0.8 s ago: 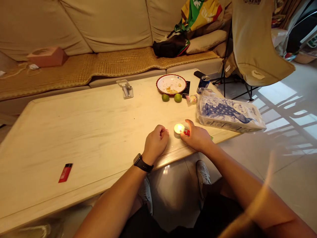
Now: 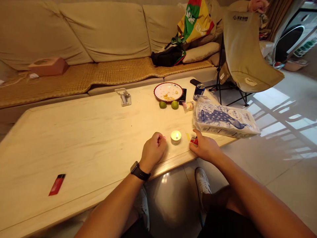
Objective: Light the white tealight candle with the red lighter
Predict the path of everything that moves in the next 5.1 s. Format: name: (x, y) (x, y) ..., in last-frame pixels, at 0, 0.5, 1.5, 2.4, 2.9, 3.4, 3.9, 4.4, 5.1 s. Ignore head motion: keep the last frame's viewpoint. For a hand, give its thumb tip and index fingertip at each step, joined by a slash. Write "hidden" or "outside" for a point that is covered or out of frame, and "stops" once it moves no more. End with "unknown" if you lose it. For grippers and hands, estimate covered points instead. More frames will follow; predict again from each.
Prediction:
red lighter: (194, 140) (191, 141) (183, 140) (198, 141) (197, 141) (193, 141) (182, 139) (186, 138) (197, 140)
right hand: (192, 143)/(195, 131) (186, 142)/(191, 132) (179, 140)/(184, 127) (196, 144)/(198, 132) (195, 144)/(197, 132) (189, 143)/(193, 132) (179, 140)/(184, 127) (181, 139)/(187, 126) (195, 144)/(197, 131)

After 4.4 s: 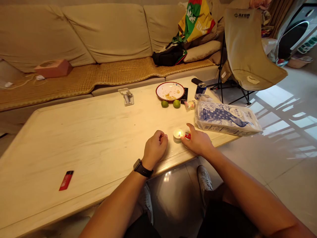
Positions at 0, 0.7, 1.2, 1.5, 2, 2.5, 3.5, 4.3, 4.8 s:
red lighter: (188, 136) (198, 138) (197, 138) (196, 138) (196, 138) (193, 139) (186, 138) (192, 136) (198, 138)
right hand: (183, 137)/(189, 124) (197, 142)/(198, 129) (195, 140)/(198, 129) (194, 140)/(196, 129) (193, 140)/(196, 129) (188, 140)/(193, 130) (183, 138)/(187, 126) (190, 138)/(192, 126) (196, 140)/(198, 128)

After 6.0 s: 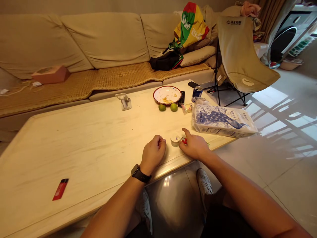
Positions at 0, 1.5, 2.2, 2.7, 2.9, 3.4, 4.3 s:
red lighter: (184, 141) (196, 140) (193, 141) (183, 140) (182, 140) (183, 139) (194, 139)
right hand: (181, 142)/(184, 129) (194, 142)/(196, 130) (188, 142)/(193, 132) (181, 141)/(184, 129) (179, 142)/(183, 129) (180, 141)/(184, 128) (192, 142)/(195, 131)

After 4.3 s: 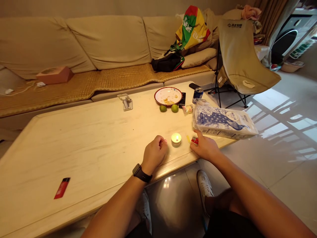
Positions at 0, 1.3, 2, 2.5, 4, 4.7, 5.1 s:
red lighter: (195, 140) (183, 141) (194, 140) (196, 140) (185, 139) (193, 140) (193, 140)
right hand: (193, 143)/(195, 132) (179, 142)/(183, 130) (192, 142)/(194, 130) (194, 142)/(198, 129) (181, 142)/(186, 127) (191, 142)/(195, 129) (190, 142)/(194, 130)

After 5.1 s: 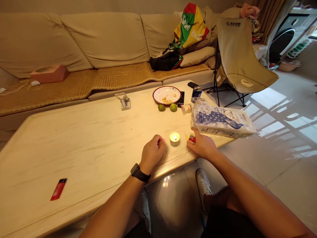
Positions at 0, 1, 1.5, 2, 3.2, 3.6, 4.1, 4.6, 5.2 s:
red lighter: (192, 139) (183, 140) (182, 140) (190, 138) (191, 139) (190, 140) (182, 140) (182, 140) (193, 138)
right hand: (189, 141)/(193, 129) (180, 140)/(184, 127) (178, 141)/(183, 128) (188, 140)/(191, 128) (189, 142)/(192, 129) (185, 142)/(189, 130) (178, 140)/(182, 128) (178, 142)/(182, 128) (191, 141)/(195, 126)

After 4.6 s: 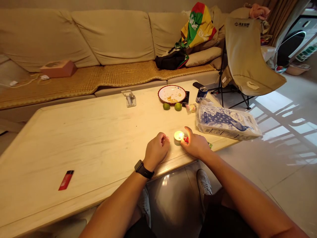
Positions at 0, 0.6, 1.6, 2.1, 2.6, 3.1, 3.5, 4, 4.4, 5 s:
red lighter: (186, 139) (197, 138) (195, 139) (187, 140) (186, 140) (194, 138) (196, 139) (195, 139) (193, 140) (192, 140)
right hand: (182, 141)/(187, 127) (195, 141)/(199, 126) (191, 142)/(195, 129) (183, 141)/(188, 128) (183, 141)/(186, 128) (191, 140)/(194, 128) (193, 142)/(196, 128) (192, 142)/(195, 129) (189, 142)/(193, 129) (188, 142)/(193, 129)

